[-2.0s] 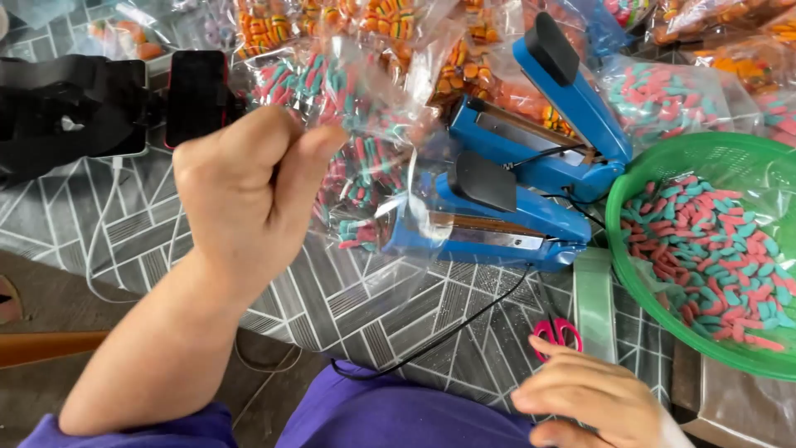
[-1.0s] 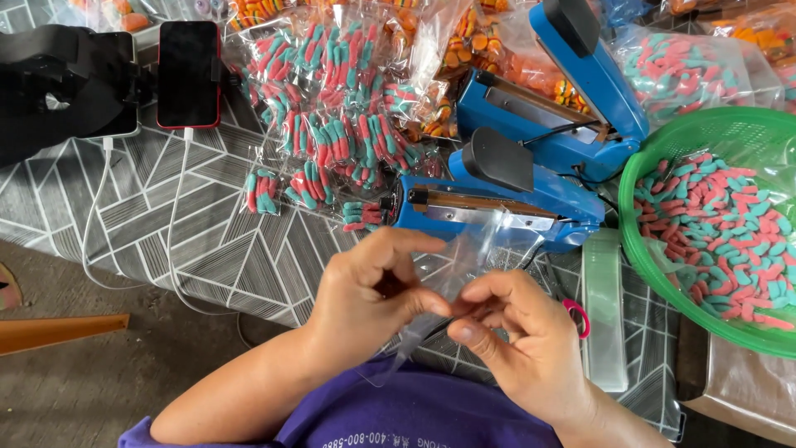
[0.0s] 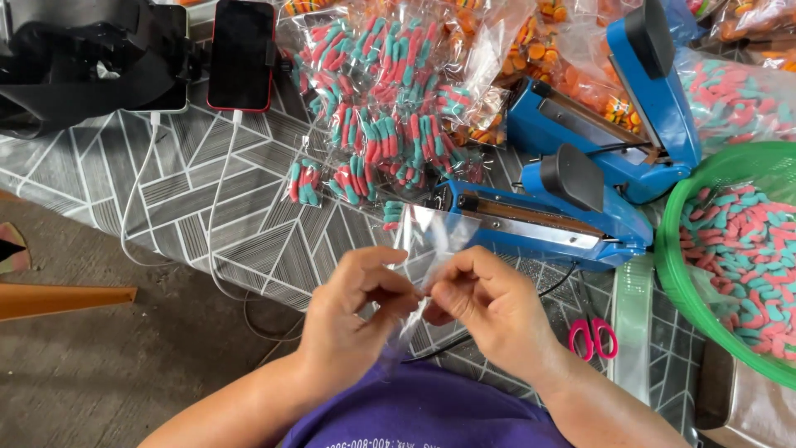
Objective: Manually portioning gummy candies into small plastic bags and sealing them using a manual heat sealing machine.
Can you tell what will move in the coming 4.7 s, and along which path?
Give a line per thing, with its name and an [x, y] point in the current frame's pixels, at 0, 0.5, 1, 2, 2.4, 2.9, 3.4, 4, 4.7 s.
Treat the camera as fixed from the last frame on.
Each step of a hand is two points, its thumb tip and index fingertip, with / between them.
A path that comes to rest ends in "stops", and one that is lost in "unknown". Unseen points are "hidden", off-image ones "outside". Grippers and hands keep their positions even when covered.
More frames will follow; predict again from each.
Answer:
clear plastic bag: [420, 274] [493, 301] [487, 328] [517, 289] [478, 302] [455, 301] [439, 288] [429, 283] [422, 295]
small pink and blue gummy packet: [393, 214] [393, 214] [393, 214] [393, 214] [393, 214] [393, 214] [393, 214] [393, 214] [412, 203]
left hand: [411, 303]/[402, 258] [478, 310]/[453, 307] [538, 398]/[534, 324] [514, 251]/[514, 256] [539, 339]/[549, 241] [467, 228]/[499, 214] [463, 271]/[453, 273] [430, 302]/[466, 258] [399, 298]/[442, 284]
right hand: [438, 290]/[435, 289] [517, 323]/[515, 326] [503, 349]/[517, 354] [565, 249]/[565, 256] [539, 291]/[528, 283] [525, 302]/[503, 298] [478, 303]/[454, 272] [439, 158]/[404, 125] [427, 210]/[406, 172]

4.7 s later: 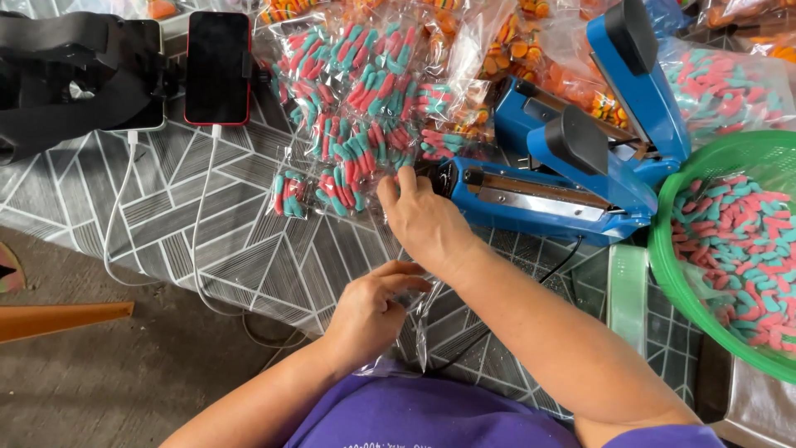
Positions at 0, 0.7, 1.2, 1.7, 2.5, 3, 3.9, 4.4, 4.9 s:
clear plastic bag: [410, 305] [416, 295] [419, 288] [423, 281] [428, 281] [422, 278] [407, 279] [406, 276] [408, 268]
small pink and blue gummy packet: [396, 212] [440, 248] [425, 284] [420, 277] [421, 275] hidden hidden hidden hidden
small pink and blue gummy packet: hidden hidden hidden hidden hidden hidden [428, 142] [402, 63] [422, 87]
left hand: [387, 309]/[429, 292] [404, 277]/[439, 234] [379, 289]/[422, 232] [380, 284]/[421, 228] [389, 271]/[424, 218] [378, 281]/[413, 224] [376, 284]/[400, 217] [374, 283]/[405, 215] [379, 267]/[408, 206]
right hand: [413, 217]/[389, 179] [440, 266]/[453, 234] [453, 306]/[434, 265] [337, 131]/[341, 54] [417, 229]/[411, 203] [436, 116]/[426, 90] [452, 156]/[445, 159] [388, 69]/[402, 76] [416, 88]/[426, 75]

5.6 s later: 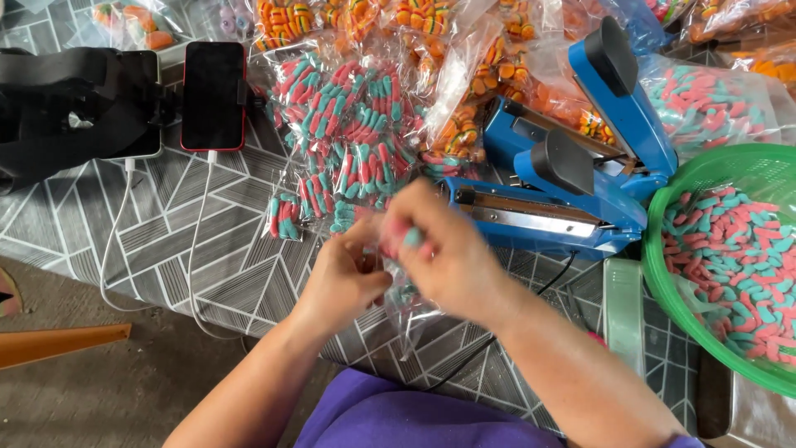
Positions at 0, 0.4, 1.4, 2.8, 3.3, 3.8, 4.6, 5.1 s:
clear plastic bag: [417, 296] [419, 303] [416, 296] [423, 292] [418, 301] [413, 303] [412, 307] [414, 322]
small pink and blue gummy packet: [408, 239] [417, 297] hidden hidden hidden hidden hidden hidden
small pink and blue gummy packet: hidden hidden hidden [383, 165] [420, 273] hidden hidden hidden
small pink and blue gummy packet: hidden hidden hidden [348, 186] [348, 186] [348, 186] [416, 320] hidden
left hand: [386, 274]/[408, 229] [389, 323]/[428, 257] [380, 319]/[413, 249] [377, 319]/[405, 251] [379, 310]/[407, 238] [367, 323]/[387, 256] [383, 322]/[397, 245] [375, 343]/[380, 280]
right hand: [391, 229]/[392, 238] [433, 306]/[423, 265] [365, 159]/[374, 149] [389, 202]/[373, 147] [449, 280]/[416, 268] [404, 193]/[337, 180] [444, 320]/[413, 333] [355, 270]/[327, 217]

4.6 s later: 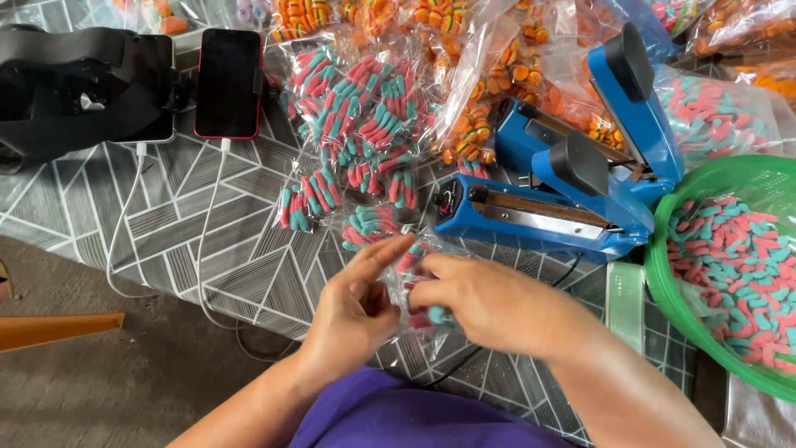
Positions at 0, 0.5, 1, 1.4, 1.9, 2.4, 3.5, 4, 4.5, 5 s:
clear plastic bag: [425, 299] [426, 313] [428, 303] [429, 287] [415, 297] [405, 301] [521, 253] [590, 302] [587, 258] [673, 295]
small pink and blue gummy packet: [376, 220] [376, 220] [387, 204] [404, 275] hidden hidden hidden hidden hidden hidden
small pink and blue gummy packet: [402, 189] [402, 189] [402, 189] [402, 189] [402, 183] [410, 269] hidden hidden hidden hidden
left hand: [395, 312]/[412, 237] [386, 334]/[394, 271] [388, 329]/[394, 266] [391, 323]/[406, 253] [370, 320]/[387, 247] [374, 312]/[395, 247] [461, 206]/[580, 87] [476, 402]/[497, 197] [558, 329]/[536, 261] [536, 350]/[561, 279]
right hand: [455, 313]/[424, 324] [364, 262]/[338, 208] [376, 213]/[377, 206] [412, 314]/[405, 309] [395, 207]/[396, 171] [421, 292]/[420, 300] [621, 269]/[584, 295] [655, 273]/[581, 278] [594, 397]/[656, 228] [646, 365]/[690, 262]

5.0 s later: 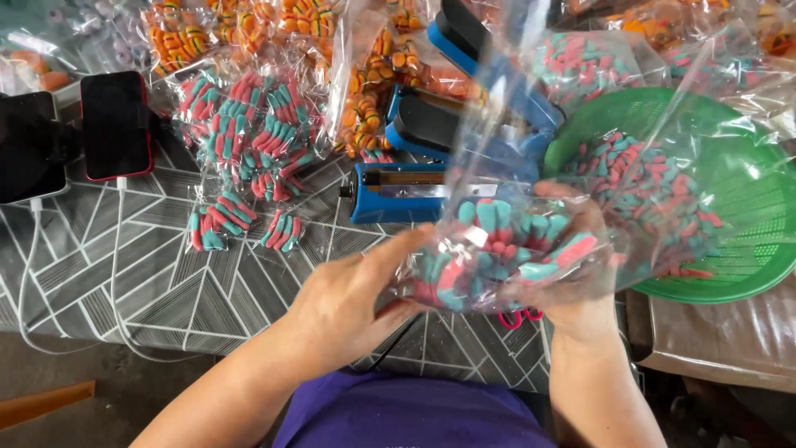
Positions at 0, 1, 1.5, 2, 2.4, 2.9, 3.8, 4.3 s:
clear plastic bag: [522, 224] [405, 246] [402, 237] [411, 256] [426, 263] [426, 259] [416, 248] [419, 254]
left hand: [426, 305]/[421, 233] [351, 263]/[371, 235] [337, 230]/[351, 227] [331, 253]/[311, 214] [357, 231]/[385, 226] [381, 231]/[377, 210] [361, 204]/[356, 176] [430, 215]/[439, 171]
right hand: [511, 292]/[541, 193] [452, 241]/[447, 235] [494, 229]/[475, 230] [499, 237]/[483, 238] [493, 219]/[477, 231] [489, 205]/[474, 217] [470, 181]/[464, 202] [472, 190]/[489, 197]

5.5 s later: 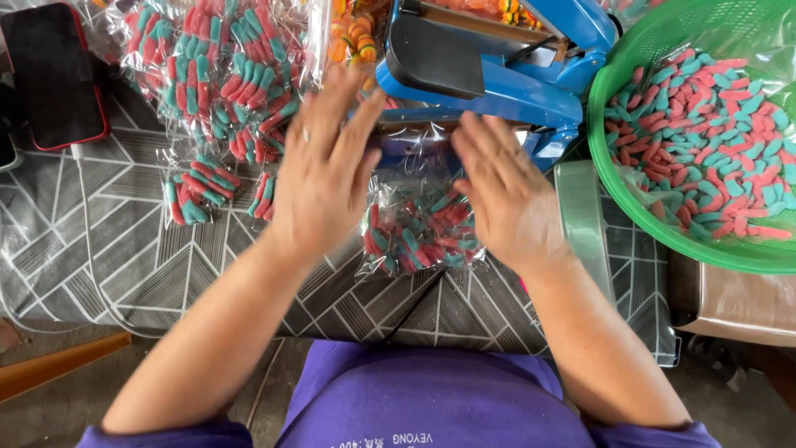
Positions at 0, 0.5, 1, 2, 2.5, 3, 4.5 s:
blue heat sealer: [466, 115] [466, 115] [466, 115] [466, 115] [466, 115] [466, 115] [455, 133]
left hand: [375, 142]/[376, 90] [422, 241]/[424, 174] [419, 186]/[441, 133] [408, 154]/[403, 107] [394, 141]/[400, 107] [382, 142]/[400, 108] [415, 16]/outside
right hand: [457, 175]/[456, 135] [409, 245]/[414, 184] [428, 198]/[442, 139] [435, 176]/[456, 119] [448, 178]/[483, 115] [522, 27]/[493, 36] [435, 68]/[436, 34]

